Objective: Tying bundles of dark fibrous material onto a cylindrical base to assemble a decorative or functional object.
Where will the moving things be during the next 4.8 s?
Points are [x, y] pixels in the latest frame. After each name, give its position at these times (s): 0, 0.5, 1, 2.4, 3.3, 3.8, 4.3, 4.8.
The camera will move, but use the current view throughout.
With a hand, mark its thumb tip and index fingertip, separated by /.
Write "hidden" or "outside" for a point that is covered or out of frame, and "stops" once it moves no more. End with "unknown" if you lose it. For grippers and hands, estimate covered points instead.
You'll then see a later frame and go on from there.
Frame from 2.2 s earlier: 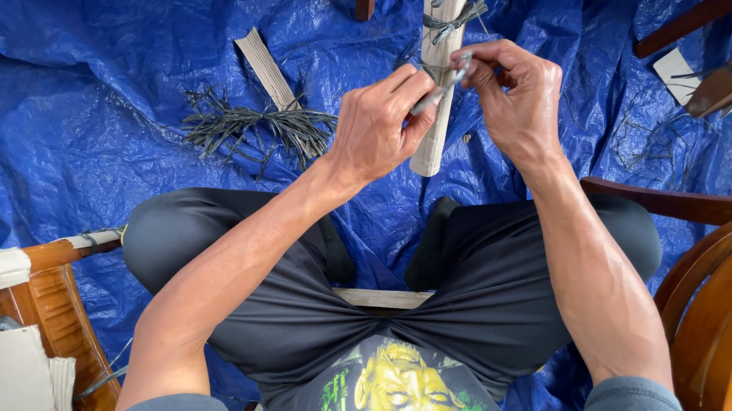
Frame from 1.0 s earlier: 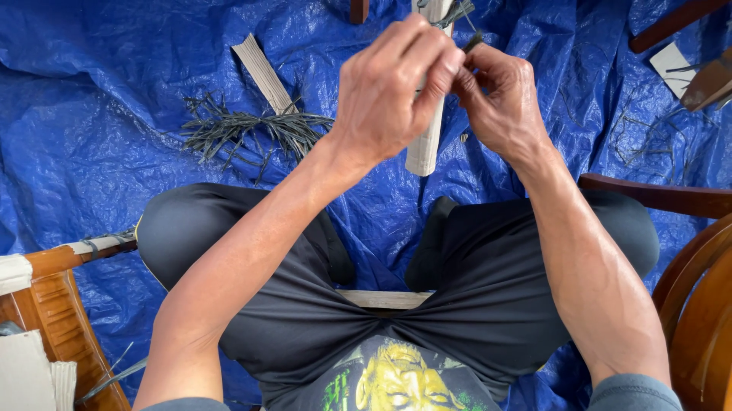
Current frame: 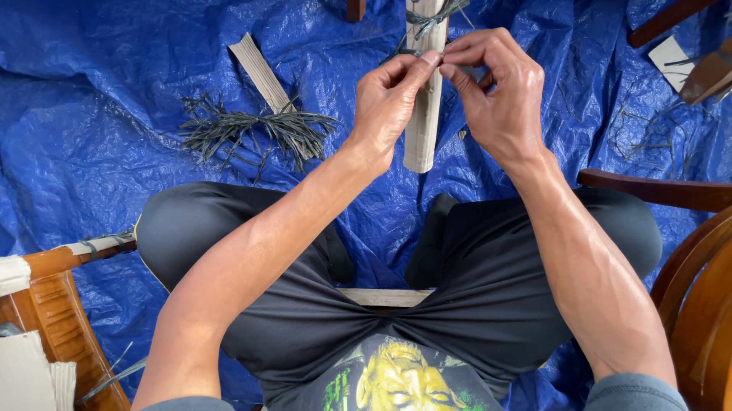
left hand: [430, 58]/[437, 72] [400, 55]/[414, 72] [389, 36]/[401, 57] [424, 67]/[431, 50] [435, 62]/[432, 52] [431, 54]/[421, 41] [439, 70]/[432, 55] [436, 69]/[425, 67]
right hand: [447, 65]/[457, 65] [484, 34]/[488, 46] [457, 42]/[449, 48] [446, 41]/[447, 47] [446, 57]/[449, 45] [452, 61]/[455, 55] [447, 56]/[443, 66] [445, 54]/[444, 68]

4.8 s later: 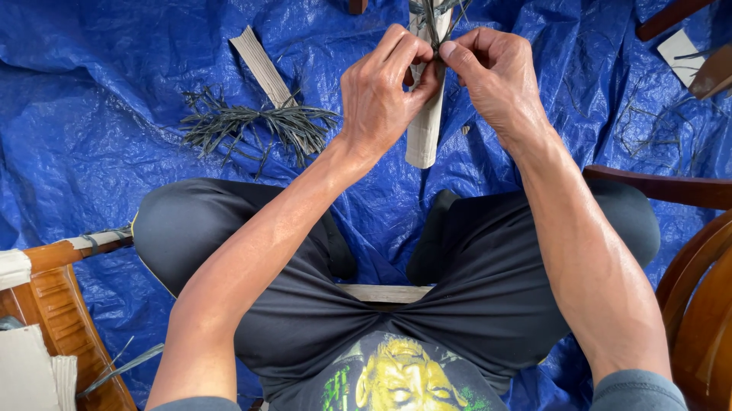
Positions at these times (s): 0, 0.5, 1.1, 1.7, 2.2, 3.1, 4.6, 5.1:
bundle of dark raffia strings: [260, 116] [260, 116] [260, 116] [260, 116] [247, 109] [259, 84] [275, 87] [268, 84]
dark raffia strand: [437, 48] [439, 53] [447, 41] [443, 50] [368, 67] stops
left hand: [437, 62]/[425, 60] [432, 60]/[416, 56] [439, 56]/[416, 56] [428, 52]/[409, 53] [242, 99]/[247, 92] [271, 101]/[248, 81] [299, 103]/[268, 78] [287, 96]/[260, 73]
right hand: [446, 47]/[446, 61] [442, 45]/[450, 44] [472, 24]/[472, 29] [485, 15]/[490, 20] [419, 70]/[446, 87] [380, 89]/[399, 96] [361, 80]/[363, 74] [354, 94]/[358, 83]

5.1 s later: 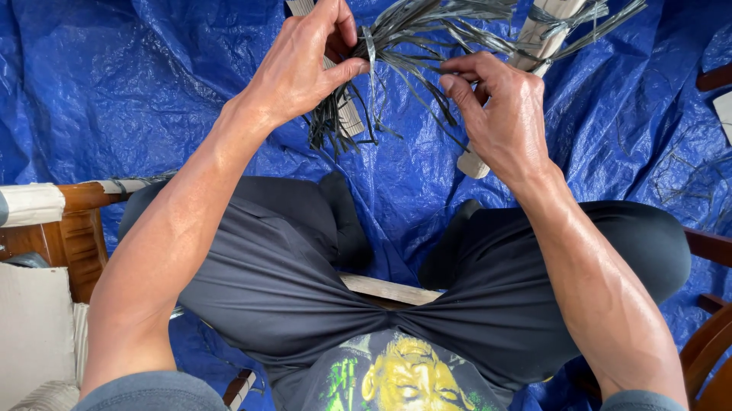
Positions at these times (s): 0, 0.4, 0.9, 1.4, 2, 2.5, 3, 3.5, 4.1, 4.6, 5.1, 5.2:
bundle of dark raffia strings: [364, 48] [359, 54] [348, 51] [346, 43] [346, 42] [347, 41] [342, 44] [298, 71] [338, 96] stops
dark raffia strand: hidden hidden hidden hidden hidden [452, 49] [460, 37] [595, 10] [555, 120] [526, 54] [481, 70] [481, 72]
left hand: [366, 65]/[346, 35] [353, 69]/[352, 34] [343, 61]/[344, 37] [343, 50]/[346, 27] [343, 49]/[345, 24] [343, 51]/[347, 27] [332, 50]/[337, 27] [288, 66]/[289, 25] [626, 32]/[615, 53] outside [471, 66]/[464, 68] [464, 72]/[453, 72]
right hand: [443, 78]/[447, 66] [447, 70]/[462, 73] [485, 50]/[485, 79] [493, 48]/[498, 49] [469, 65]/[475, 49] [473, 63]/[477, 57] [524, 28]/[530, 48] [715, 9]/[682, 40] [616, 113]/[573, 84] [558, 89]/[544, 85] [532, 88]/[541, 68] [540, 89]/[553, 72]

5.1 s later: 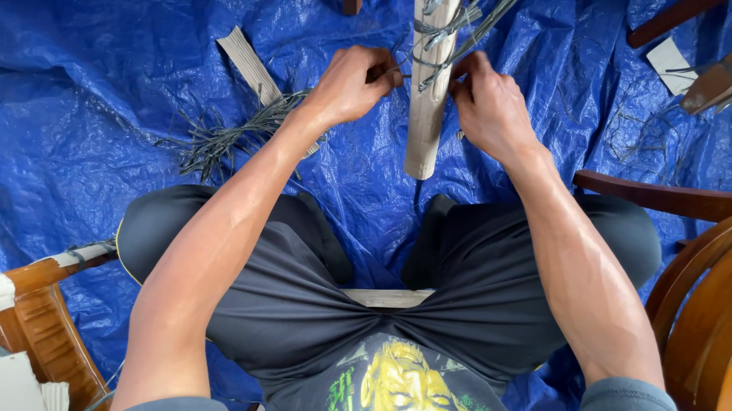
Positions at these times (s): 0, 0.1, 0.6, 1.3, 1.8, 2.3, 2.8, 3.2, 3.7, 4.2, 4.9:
dark raffia strand: [409, 76] [408, 79] [451, 113] [434, 112] [445, 108] [438, 111] [436, 112] [433, 114] [442, 108] [441, 94] [436, 94]
left hand: [399, 75]/[394, 77] [392, 83]/[384, 83] [398, 115]/[387, 114] [421, 135]/[424, 119] [453, 122]/[441, 121] [431, 126]/[428, 100] [421, 132]/[405, 129] [430, 106]/[425, 107] [431, 96]/[438, 119] [420, 111]/[430, 106] [400, 79]/[403, 97]
right hand: [460, 84]/[465, 64] [466, 84]/[475, 67] [463, 113]/[449, 98] [446, 108]/[438, 96] [444, 126]/[439, 113] [440, 112]/[434, 114] [445, 103]/[438, 106] [444, 118]/[444, 108] [443, 112]/[452, 107] [468, 80]/[473, 92] [452, 93]/[445, 91]

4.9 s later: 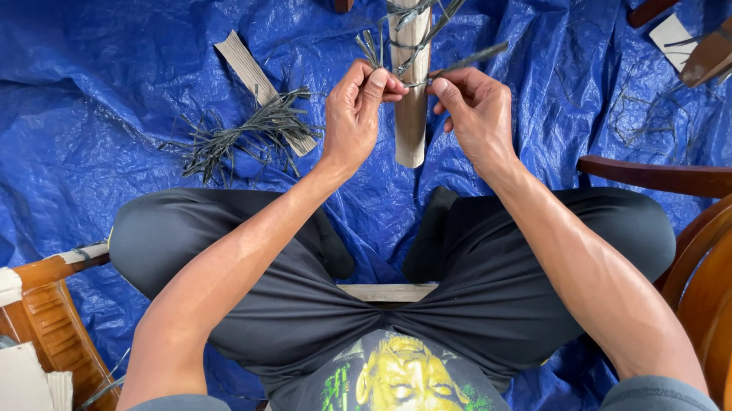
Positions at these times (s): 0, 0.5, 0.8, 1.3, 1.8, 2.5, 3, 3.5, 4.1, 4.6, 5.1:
left hand: [382, 70]/[388, 89] [382, 72]/[389, 91] [416, 107]/[413, 97] [434, 94]/[433, 72] [407, 94]/[411, 80] [413, 90]/[411, 83] [413, 86]/[401, 73] [426, 104]/[412, 89] [411, 97]/[408, 90] [411, 97]/[404, 91] [395, 99]/[385, 96]
right hand: [437, 82]/[431, 81] [442, 69]/[439, 75] [436, 74]/[434, 75] [429, 94]/[426, 88] [429, 71]/[432, 78] [425, 89]/[426, 80] [425, 87]/[429, 81] [429, 87]/[425, 93] [420, 88]/[419, 71] [424, 79]/[427, 80] [451, 59]/[456, 66]

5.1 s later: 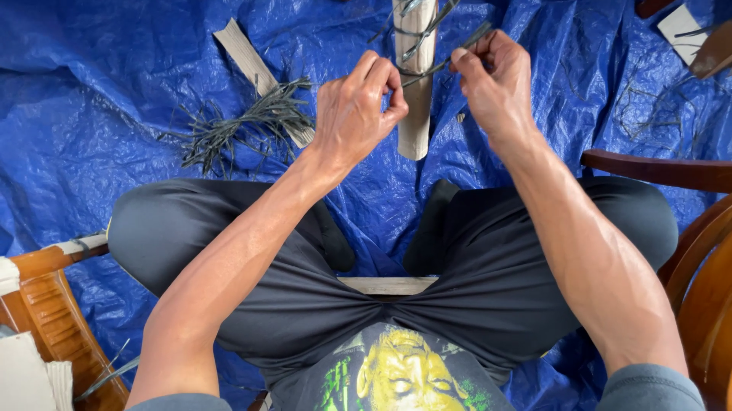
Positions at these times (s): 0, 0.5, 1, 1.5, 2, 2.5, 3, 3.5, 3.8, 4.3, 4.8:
bundle of dark raffia strings: [244, 119] [236, 115] [253, 115] [238, 87] [230, 96] [227, 102] [221, 97] [214, 92] [224, 91] [223, 124] [223, 124]
dark raffia strand: [423, 75] [389, 89] stops
dark raffia strand: hidden hidden hidden hidden hidden hidden [341, 84] [361, 63] [386, 16] [395, 35] [415, 74]
left hand: [399, 92]/[389, 89] [252, 86]/[248, 77] [254, 130]/[261, 129] [262, 102]/[246, 76] [272, 101]/[268, 80] [271, 99]/[268, 89] [259, 93]/[263, 85] [246, 84]/[251, 78] [240, 89]/[243, 78] [288, 80]/[276, 37] [353, 87]/[343, 112]
right hand: [456, 51]/[461, 59] [457, 54]/[476, 64] [395, 70]/[428, 74] [383, 91]/[405, 93] [415, 66]/[430, 74] [361, 105]/[361, 80] [377, 86]/[391, 89] [434, 54]/[443, 64] [485, 40]/[484, 46] [477, 47]/[478, 56] [500, 21]/[501, 43]

